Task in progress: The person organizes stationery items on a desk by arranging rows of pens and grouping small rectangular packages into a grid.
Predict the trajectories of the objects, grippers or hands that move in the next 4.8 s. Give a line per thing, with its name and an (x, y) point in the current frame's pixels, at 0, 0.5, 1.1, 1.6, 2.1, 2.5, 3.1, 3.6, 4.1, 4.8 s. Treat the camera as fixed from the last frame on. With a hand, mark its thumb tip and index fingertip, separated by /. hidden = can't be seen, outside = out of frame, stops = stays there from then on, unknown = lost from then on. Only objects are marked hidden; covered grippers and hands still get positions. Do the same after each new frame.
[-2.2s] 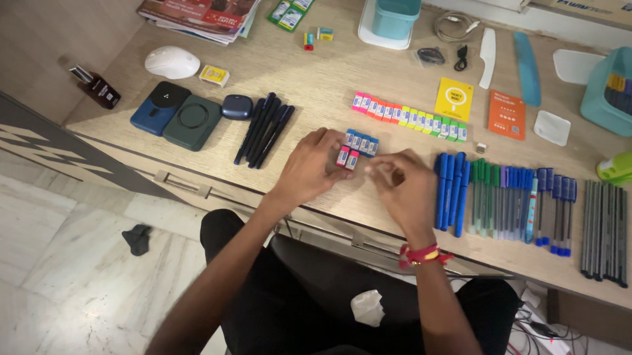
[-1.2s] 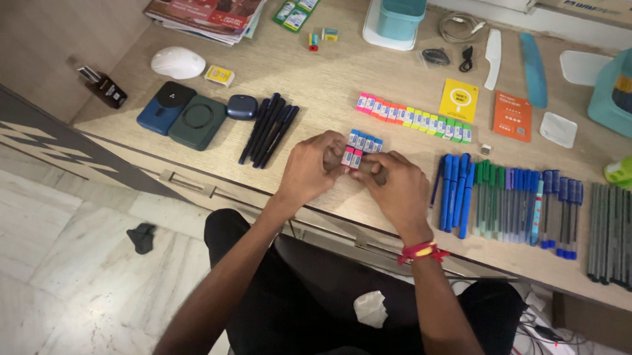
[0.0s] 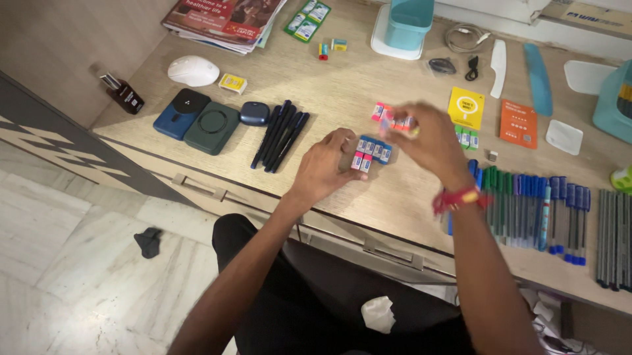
blue eraser: (362, 144) (362, 144) (362, 144) (362, 144) (362, 144) (362, 144) (361, 129) (357, 125) stops
blue eraser: (369, 147) (369, 147) (369, 147) (369, 147) (369, 147) (369, 147) (368, 131) stops
blue eraser: (377, 150) (377, 150) (377, 150) (377, 150) (377, 150) (377, 150) (375, 133) stops
blue eraser: (386, 154) (386, 154) (386, 154) (386, 154) (386, 154) (386, 154) (384, 136) (380, 131) stops
pink eraser: (357, 160) (357, 160) (357, 159) (357, 159) (356, 158) (354, 159) (356, 144) stops
pink eraser: (365, 163) (366, 163) (365, 162) (365, 162) (363, 161) (363, 162) (364, 147) (361, 142) stops
pink eraser: (384, 126) (373, 165) (373, 165) (373, 165) (372, 164) (371, 164) (373, 149) stops
pink eraser: (378, 111) (378, 111) (378, 111) (376, 110) (381, 166) (380, 167) (380, 152) stops
orange eraser: (385, 113) (385, 113) (385, 113) (385, 113) (385, 113) (385, 113) (385, 113) (385, 113) (382, 110) (346, 160)
left hand: (367, 179)/(352, 136) (364, 179)/(358, 150) (361, 177)/(354, 152) (360, 176)/(355, 150) (361, 176)/(357, 146) (359, 175)/(356, 149) (361, 160)/(358, 138) (362, 158)/(354, 125) (345, 152)/(342, 108) (326, 141)/(338, 121)
right hand: (380, 137)/(390, 116) (369, 182)/(380, 154) (384, 137)/(395, 113) (374, 126)/(383, 105) (376, 180)/(386, 156) (377, 183)/(397, 138) (376, 166)/(385, 133) (386, 147)/(398, 119) (380, 120)/(383, 95) (345, 173)/(350, 154)

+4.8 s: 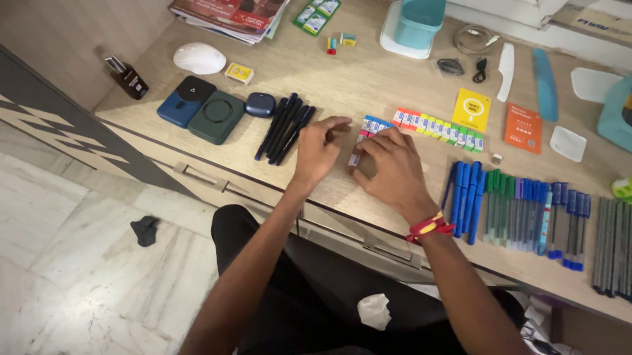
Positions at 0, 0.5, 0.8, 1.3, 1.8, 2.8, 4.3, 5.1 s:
orange eraser: (398, 116) (398, 116) (398, 116) (398, 116) (400, 117) (363, 159) stops
orange eraser: (406, 119) (406, 119) (406, 119) (406, 119) (406, 119) (406, 119) (375, 169) (371, 162)
left hand: (334, 138)/(347, 118) (337, 135)/(350, 128) (338, 140)/(350, 135) (338, 135)/(351, 120) (350, 130)/(355, 121) (347, 132)/(352, 125) (347, 130)/(351, 124) (345, 136)/(350, 127)
right hand: (353, 172)/(358, 152) (355, 170)/(367, 158) (353, 167)/(366, 165) (402, 123)/(414, 106) (402, 128)/(404, 109) (367, 173)/(371, 155) (376, 180)/(380, 160) (371, 173)/(382, 147)

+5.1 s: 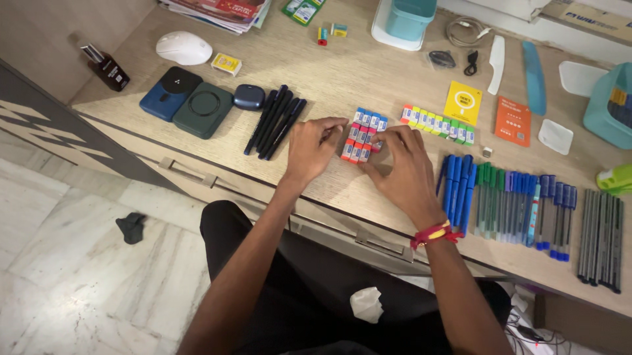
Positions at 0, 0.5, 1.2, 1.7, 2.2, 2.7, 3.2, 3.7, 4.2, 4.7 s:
blue eraser: (358, 115) (358, 115) (358, 115) (358, 115) (358, 115) (358, 115) (358, 115) (358, 115) (362, 108) (366, 98)
blue eraser: (366, 118) (366, 118) (366, 118) (366, 118) (366, 118) (366, 118) (366, 118) (366, 118) (370, 110) (372, 100)
blue eraser: (374, 121) (374, 121) (374, 121) (374, 121) (374, 121) (374, 121) (374, 121) (374, 121) (378, 113) (380, 103)
blue eraser: (382, 124) (382, 124) (382, 124) (382, 124) (382, 124) (382, 124) (382, 124) (382, 124) (386, 115) (388, 105)
pink eraser: (354, 131) (354, 131) (354, 131) (354, 131) (354, 131) (354, 131) (354, 131) (354, 131) (358, 123) (361, 112)
pink eraser: (362, 135) (362, 135) (362, 135) (362, 135) (362, 135) (362, 135) (362, 135) (362, 135) (365, 126) (369, 115)
pink eraser: (370, 137) (370, 137) (370, 137) (370, 137) (370, 137) (370, 137) (370, 137) (370, 137) (373, 130) (377, 118)
pink eraser: (380, 141) (380, 141) (380, 141) (380, 141) (380, 141) (380, 141) (380, 141) (378, 138) (381, 132) (385, 121)
orange eraser: (348, 149) (348, 149) (348, 149) (348, 149) (348, 149) (348, 149) (347, 149) (346, 148) (351, 139) (355, 128)
orange eraser: (357, 152) (357, 152) (357, 152) (357, 152) (357, 152) (357, 152) (357, 152) (357, 152) (359, 143) (363, 132)
orange eraser: (364, 155) (364, 155) (364, 155) (364, 155) (364, 155) (364, 155) (364, 155) (364, 155) (366, 146) (371, 134)
orange eraser: (406, 113) (406, 113) (396, 130) (378, 161) (372, 162) (371, 158) (373, 157) (372, 157) (375, 149) (379, 137)
left hand: (338, 128)/(343, 119) (339, 125)/(343, 118) (338, 128)/(343, 121) (339, 130)/(344, 120) (340, 131)/(346, 123) (340, 135)/(346, 123) (338, 141)/(348, 127) (347, 169)/(347, 127) (352, 155)/(356, 124) (355, 142)/(361, 117)
right hand: (364, 166)/(375, 140) (409, 132)/(421, 97) (394, 141)/(404, 115) (369, 175)/(386, 137) (364, 174)/(376, 153) (366, 178)/(391, 138) (363, 172)/(391, 140) (369, 172)/(387, 144) (371, 159)/(386, 125) (374, 147)/(387, 119)

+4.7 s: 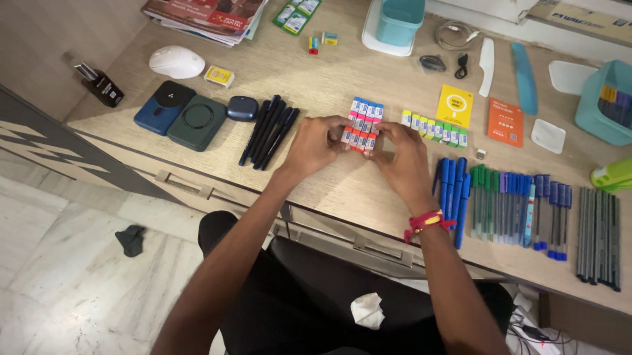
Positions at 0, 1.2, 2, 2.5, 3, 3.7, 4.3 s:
yellow eraser: (406, 118) (406, 118) (406, 118) (406, 118) (406, 118) (348, 148) (338, 150)
left hand: (347, 149)/(352, 124) (348, 144)/(351, 112) (355, 149)/(352, 112) (346, 141)/(346, 104) (332, 121)/(332, 105) (321, 131)/(334, 113) (318, 134)/(332, 115)
right hand: (366, 154)/(377, 126) (368, 153)/(387, 124) (367, 151)/(388, 125) (363, 150)/(389, 122) (410, 138)/(413, 102) (345, 161)/(348, 137) (340, 168)/(340, 142)

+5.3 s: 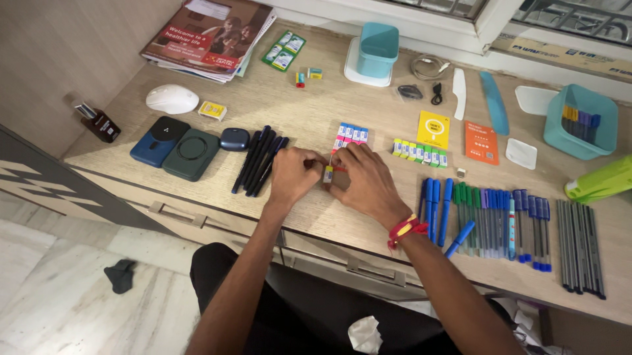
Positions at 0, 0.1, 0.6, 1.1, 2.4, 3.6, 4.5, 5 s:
yellow eraser: (397, 147) (397, 147) (397, 147) (397, 147) (396, 150) (338, 178) stops
blue marker pen: (458, 242) (458, 242) (446, 256) (447, 254) hidden (453, 235) stops
left hand: (317, 166)/(324, 159) (321, 162)/(325, 158) (336, 179)/(320, 181) (332, 176)/(320, 178) (324, 157)/(317, 168) (324, 167)/(323, 167) stops
right hand: (328, 190)/(338, 163) (332, 189)/(340, 157) (441, 217)/(452, 208) (450, 269)/(459, 257) (397, 162)/(397, 136) (339, 190)/(338, 165) (342, 192)/(343, 173) (352, 188)/(354, 167)

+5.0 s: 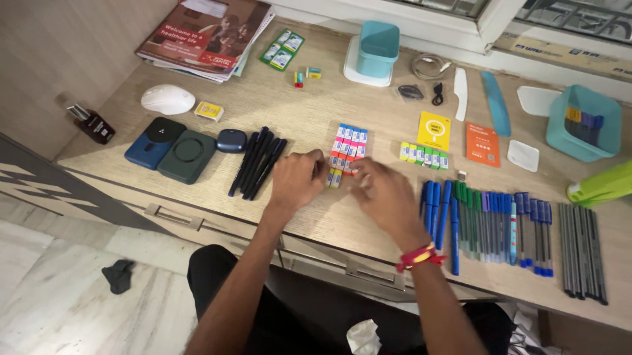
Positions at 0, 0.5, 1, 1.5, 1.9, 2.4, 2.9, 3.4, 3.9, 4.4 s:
yellow eraser: (405, 152) (405, 152) (395, 154) (379, 187) (360, 203) (351, 195) (345, 184) stops
right hand: (352, 190)/(354, 169) (404, 162)/(403, 136) (397, 166)/(391, 140) (378, 199)/(375, 172) (359, 215)/(360, 189) (348, 208)/(357, 191) (341, 197)/(350, 185) (340, 194)/(350, 181) (342, 198)/(355, 177) (410, 164)/(415, 143)

